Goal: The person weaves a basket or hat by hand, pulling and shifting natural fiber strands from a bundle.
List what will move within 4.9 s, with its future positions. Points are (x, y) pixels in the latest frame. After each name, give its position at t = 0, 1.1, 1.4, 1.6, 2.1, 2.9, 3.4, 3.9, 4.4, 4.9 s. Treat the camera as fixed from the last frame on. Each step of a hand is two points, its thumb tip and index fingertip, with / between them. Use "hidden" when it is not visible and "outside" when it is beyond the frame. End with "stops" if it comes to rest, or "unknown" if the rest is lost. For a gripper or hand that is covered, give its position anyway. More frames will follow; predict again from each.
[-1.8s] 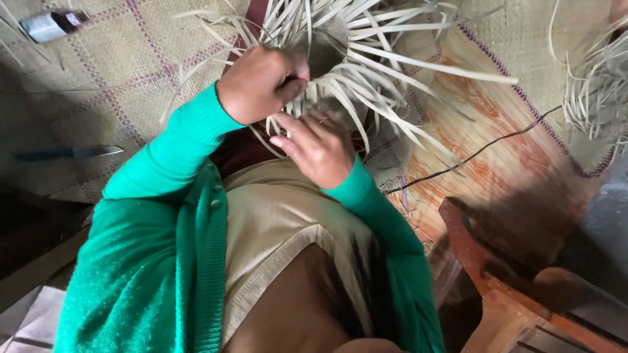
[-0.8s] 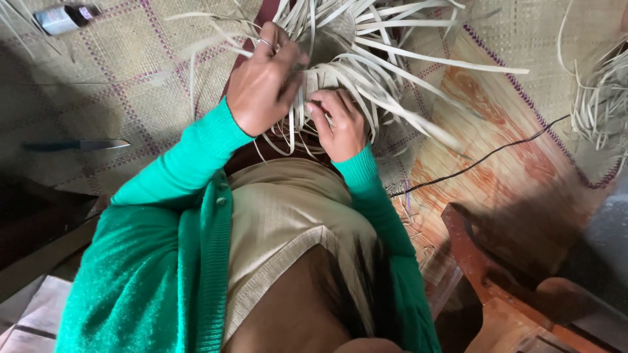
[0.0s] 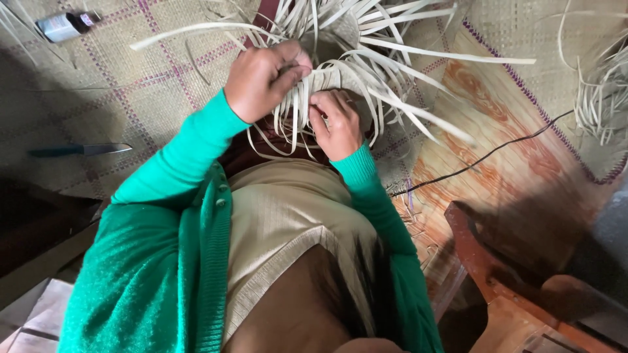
partly woven fiber basket: (328, 65) (329, 62) (328, 64) (329, 63) (327, 69) (324, 72) (327, 72) (327, 77) (336, 82) (330, 77)
left hand: (297, 72)/(304, 69) (299, 82)/(302, 76) (303, 86)/(306, 83) (303, 87)/(307, 84) (309, 92)/(313, 81) (304, 99)/(309, 86) (293, 81)/(300, 78) (306, 86)/(304, 85) (308, 89)/(306, 89) (301, 84)/(309, 87)
right hand: (313, 110)/(311, 101) (313, 113)/(313, 107) (323, 95)/(325, 66) (317, 88)/(319, 78) (330, 97)/(327, 86) (326, 91)/(321, 84) (306, 120)/(299, 107) (314, 94)/(319, 65) (317, 65)/(317, 65) (313, 115)/(312, 106)

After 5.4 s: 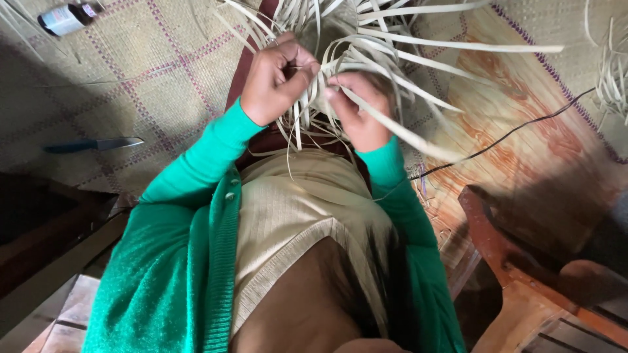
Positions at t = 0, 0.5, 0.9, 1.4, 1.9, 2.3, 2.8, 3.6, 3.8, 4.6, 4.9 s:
partly woven fiber basket: (336, 59) (340, 60) (339, 63) (339, 67) (335, 65) (339, 62) (342, 64) (348, 70) (348, 71) (346, 72) (342, 69)
left hand: (309, 70)/(308, 75) (322, 78)/(320, 70) (319, 73)/(312, 77) (320, 79)/(316, 79) (317, 77)/(314, 82) (317, 71)/(303, 75) (323, 72)/(307, 79) (329, 81)/(319, 83) (329, 85)/(335, 77) (327, 87)/(329, 77) (322, 80)/(325, 71)
right hand: (327, 97)/(330, 86) (340, 71)/(329, 56) (338, 70)/(334, 54) (339, 69)/(332, 60) (333, 95)/(333, 96) (348, 109)/(353, 101) (326, 104)/(336, 100) (366, 70)/(367, 46) (346, 75)/(347, 60) (337, 78)/(340, 70) (350, 93)/(360, 99)

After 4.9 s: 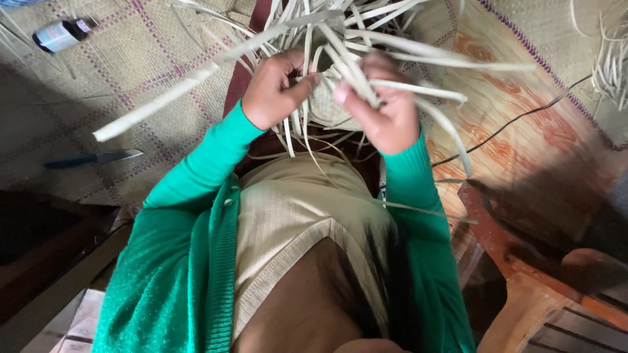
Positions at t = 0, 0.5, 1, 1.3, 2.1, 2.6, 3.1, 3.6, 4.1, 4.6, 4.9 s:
partly woven fiber basket: (330, 69) (328, 67) (332, 71) (332, 73) (343, 72) (346, 67) (341, 69) (325, 78) (318, 75) (310, 82) (306, 77)
left hand: (312, 80)/(314, 72) (312, 80)/(313, 78) (317, 80)/(318, 74) (321, 83)/(317, 76) (326, 77)/(319, 74) (334, 70)/(325, 77) (333, 83)/(331, 81) (326, 96)/(334, 80) (311, 76)/(317, 53) (287, 58)/(268, 72) (286, 50)/(260, 47)
right hand: (338, 92)/(349, 97) (335, 121)/(335, 113) (328, 99)/(336, 95) (344, 81)/(338, 83) (459, 46)/(496, 20) (552, 127)/(601, 79) (350, 109)/(361, 98) (284, 130)/(270, 114) (330, 103)/(327, 100) (328, 102)/(326, 90) (325, 87)/(331, 82)

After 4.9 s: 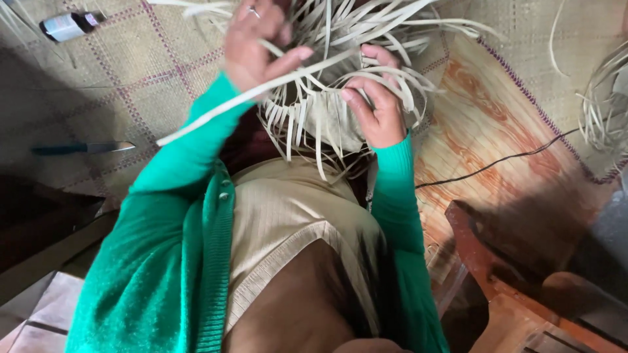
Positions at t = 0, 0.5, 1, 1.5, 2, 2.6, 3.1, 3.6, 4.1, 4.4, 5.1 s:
partly woven fiber basket: (324, 84) (323, 82) (329, 83) (326, 82) (330, 84) (336, 84) (334, 83) (335, 84) (339, 84) (339, 84) (333, 88)
left hand: (310, 56)/(283, 52) (302, 92)/(307, 87) (319, 95)/(313, 83) (298, 142)/(325, 151) (335, 93)/(337, 81) (325, 91)/(326, 76) (245, 60)/(251, 59) (316, 87)/(309, 69) (310, 91)/(310, 87) (307, 94)/(310, 93) (307, 109)/(319, 105)
right hand: (340, 95)/(346, 91) (338, 93)/(342, 87) (337, 92)/(343, 87) (334, 91)/(339, 84) (337, 109)/(338, 87) (340, 95)/(343, 94) (346, 97)/(349, 98) (336, 92)/(346, 95) (341, 95)/(344, 87) (371, 115)/(367, 98) (332, 103)/(324, 84)

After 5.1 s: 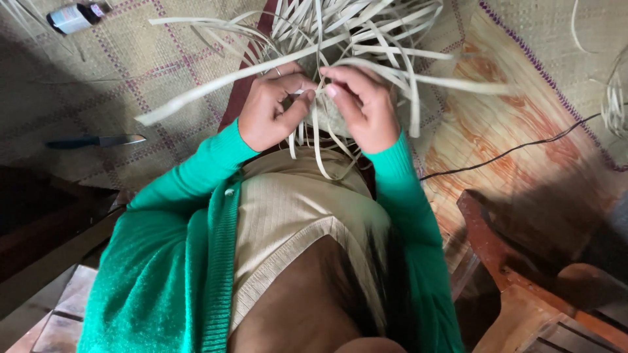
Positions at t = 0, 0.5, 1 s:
right hand: (331, 92)/(323, 72) (328, 77)/(322, 73) (315, 125)/(308, 117)

